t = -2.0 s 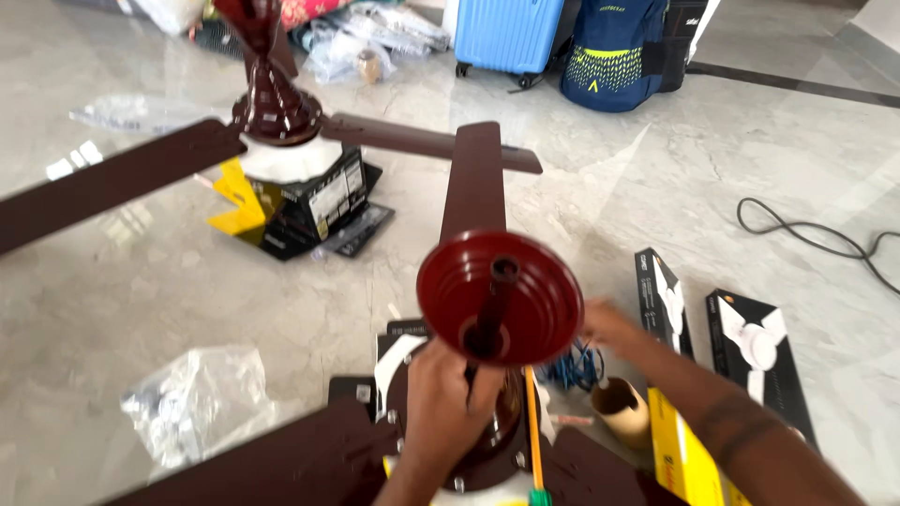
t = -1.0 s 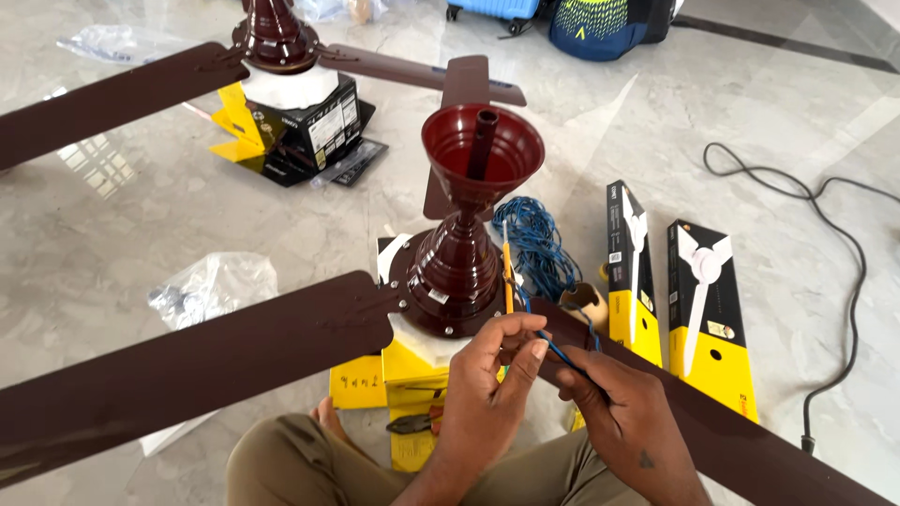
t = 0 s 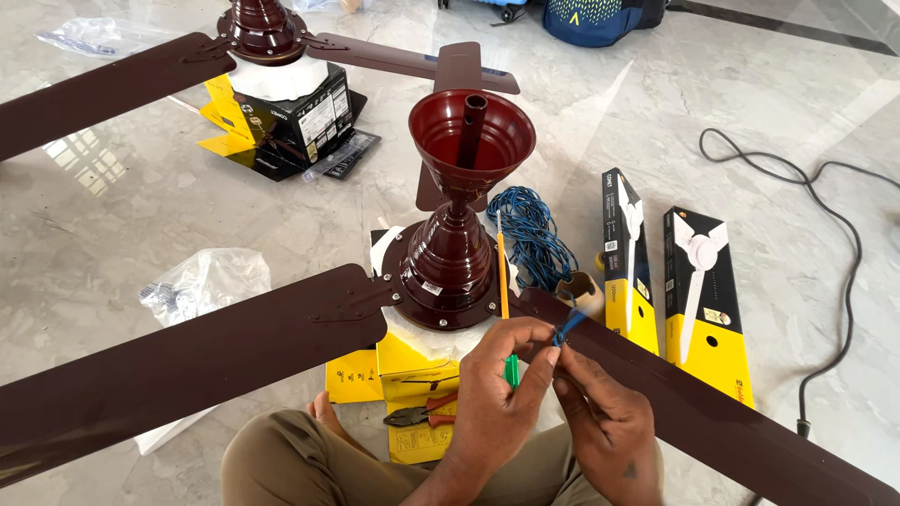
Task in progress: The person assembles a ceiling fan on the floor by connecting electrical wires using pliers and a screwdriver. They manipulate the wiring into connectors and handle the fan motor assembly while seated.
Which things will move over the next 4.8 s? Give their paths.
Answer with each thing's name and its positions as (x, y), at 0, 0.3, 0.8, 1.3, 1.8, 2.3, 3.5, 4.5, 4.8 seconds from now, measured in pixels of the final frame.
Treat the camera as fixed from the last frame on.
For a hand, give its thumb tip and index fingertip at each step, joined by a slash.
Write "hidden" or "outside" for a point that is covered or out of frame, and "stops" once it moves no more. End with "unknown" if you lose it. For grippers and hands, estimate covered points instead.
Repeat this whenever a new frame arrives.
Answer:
blue and black twisted wire: (562, 333) (579, 354) (583, 363) (568, 378) (559, 375) (587, 360) (524, 238) (471, 418) (468, 423)
left hand: (552, 352)/(545, 337) (566, 358)/(557, 346) (575, 371)/(576, 351) (565, 385)/(567, 374) (535, 378)/(553, 363) (578, 352)/(580, 340) (605, 492)/(609, 475) (461, 416)/(461, 408) (457, 429)/(463, 428)
right hand: (562, 383)/(562, 348) (586, 410)/(580, 385) (626, 388)/(609, 378) (587, 388)/(585, 383) (583, 390)/(583, 385) (586, 380)/(594, 349) (747, 386)/(752, 375) (484, 432)/(483, 425) (493, 421)/(483, 415)

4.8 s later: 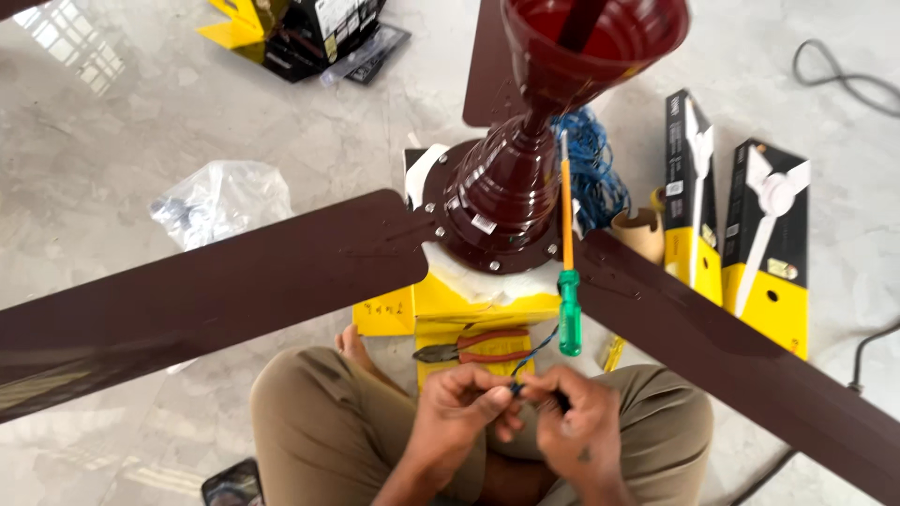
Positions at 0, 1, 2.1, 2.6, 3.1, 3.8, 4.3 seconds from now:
blue and black twisted wire: (516, 385) (517, 425) (504, 423) (507, 451) (503, 425) (505, 416) (492, 416)
left hand: (505, 391)/(511, 390) (512, 432)/(523, 433) (491, 429)/(504, 416) (500, 456)/(509, 453) (498, 435)/(508, 431) (496, 427)/(504, 400) (488, 434)/(498, 407)
right hand: (542, 383)/(532, 377) (537, 450)/(533, 444) (534, 450)/(525, 449) (530, 479)/(527, 471) (522, 450)/(519, 442) (490, 458)/(494, 454) (489, 483)/(497, 452)

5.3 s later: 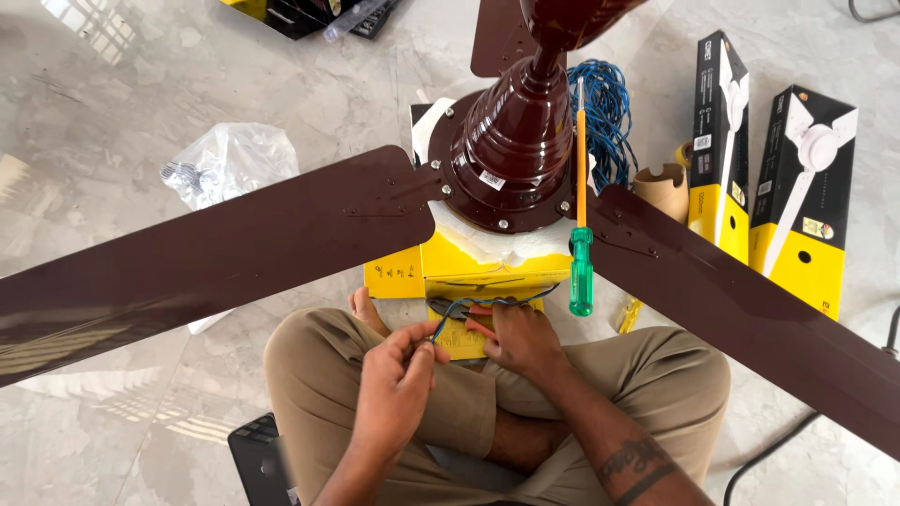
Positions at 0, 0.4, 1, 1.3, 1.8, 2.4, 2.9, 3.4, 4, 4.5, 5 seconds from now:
blue and black twisted wire: (442, 326) (444, 315) (478, 309) (481, 328) (474, 342) (474, 338) (488, 334) (484, 339) (391, 331) (493, 308) (468, 307)
red-handled pliers: (478, 316) (487, 382) (500, 367) (506, 360) (507, 375) (510, 377) (500, 388) (492, 396) (537, 408) (595, 404) (578, 332)
short wire offcut: hidden hidden hidden hidden hidden hidden hidden hidden (428, 365) (520, 358) (476, 331)
left hand: (430, 347)/(441, 331) (430, 334)/(444, 322) (457, 328)/(469, 319) (468, 339)/(465, 326) (469, 359)/(464, 346) (465, 348)/(466, 344) (468, 362)/(463, 364) (456, 371)/(445, 374) (381, 334)/(393, 309) (496, 352)/(501, 337) (431, 319)/(427, 315)
right hand: (489, 344)/(499, 319) (496, 403)/(505, 401) unknown

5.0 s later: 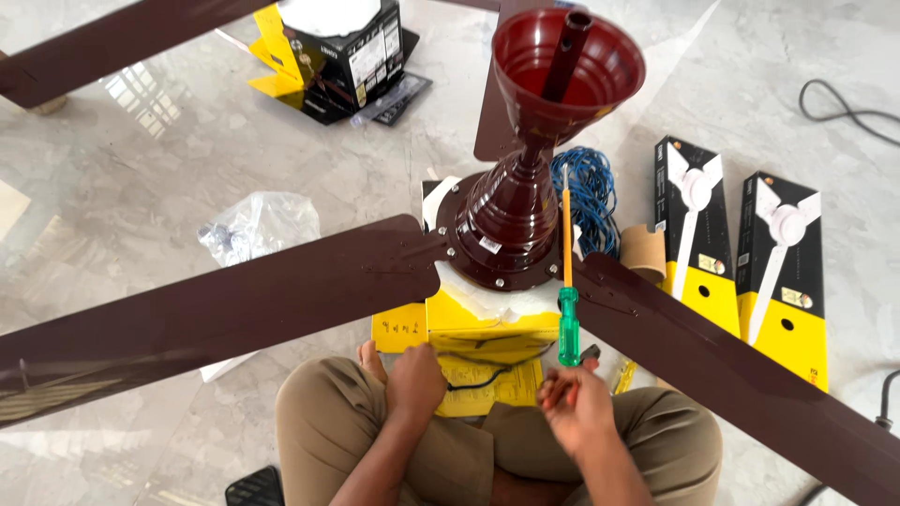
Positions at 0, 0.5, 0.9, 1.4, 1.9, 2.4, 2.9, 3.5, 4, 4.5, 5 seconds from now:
blue and black twisted wire: (471, 356) (499, 403) (532, 405) (467, 404) (475, 345) (475, 361) (504, 375) (481, 319) (497, 373) (510, 464) (514, 365)
red-handled pliers: (574, 379) (555, 356) (544, 361) stops
left hand: (436, 366)/(433, 362) (442, 441)/(454, 432) (439, 459)/(441, 455) (422, 376)/(428, 374) (437, 339)/(447, 314) (465, 364)/(433, 286) (465, 325)/(429, 284) (485, 288)/(492, 276) (501, 317)/(512, 306) (522, 434)/(539, 425) (495, 387)/(490, 357)
right hand: (563, 378)/(569, 374) (555, 334)/(575, 338) (540, 369)/(558, 344) (479, 425)/(464, 401) (499, 356)/(504, 331) (480, 392)/(497, 363) (526, 373)/(504, 367) (491, 302)/(499, 289) (485, 338)/(489, 313) (537, 381)/(534, 372) (539, 291)/(526, 291)

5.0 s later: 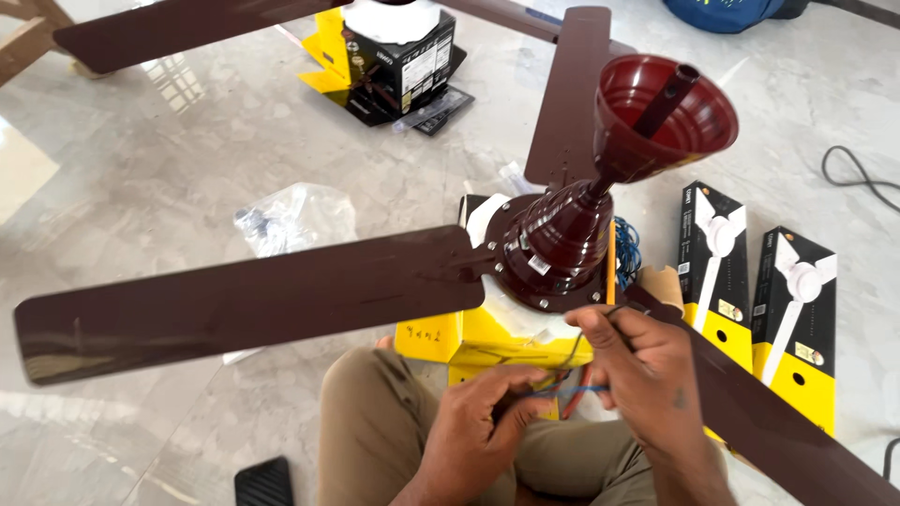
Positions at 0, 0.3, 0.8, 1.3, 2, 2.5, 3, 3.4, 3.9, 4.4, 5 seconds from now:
blue and black twisted wire: (562, 387) (522, 313) (537, 378) (566, 377) (542, 366) (502, 366) (563, 368) (536, 374) (577, 373) (628, 445) (608, 379)
left hand: (543, 406)/(538, 377) (518, 321)/(525, 327) (519, 341)/(529, 350) (559, 386)/(566, 398) (522, 381)/(552, 408) (490, 307)/(505, 306) (554, 413)/(554, 404) (504, 314)/(513, 302) (569, 404)/(589, 395) (612, 329)/(625, 345) (573, 415)/(569, 400)
right hand: (590, 319)/(573, 318) (684, 366)/(725, 346) (551, 354)/(542, 345) (568, 358)/(566, 338) (599, 337)/(590, 315) (599, 421)/(595, 423) (705, 278)/(704, 278) (698, 488)/(692, 502) (723, 220)/(746, 205) outside (800, 170)/(837, 160)

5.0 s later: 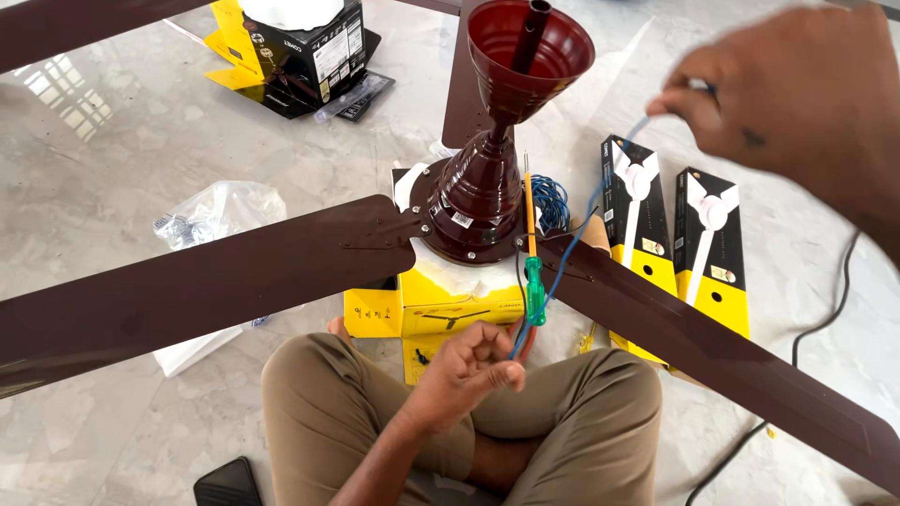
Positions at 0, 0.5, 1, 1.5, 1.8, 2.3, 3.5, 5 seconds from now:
blue and black twisted wire: (532, 320) (444, 321) (441, 365) (449, 329) (407, 326) (420, 290) (508, 247) (506, 235)
maroon cone-shaped fan canopy: (478, 187) (478, 187) (478, 187) (478, 187) (478, 187) (478, 187) (502, 170) (508, 164)
left hand: (511, 361)/(508, 349) (467, 359)/(472, 344) (205, 303)/(198, 351) (448, 319)/(475, 314) (320, 172)/(347, 165) (399, 83)/(426, 103) (531, 195)/(471, 125) (459, 151)/(451, 155)
right hand: (655, 109)/(686, 97) (507, 393)/(501, 363) (534, 396)/(539, 386) (452, 430)/(432, 410) (475, 436)/(465, 451) (456, 386)/(452, 379) (579, 221)/(555, 227) (538, 227)/(517, 223)

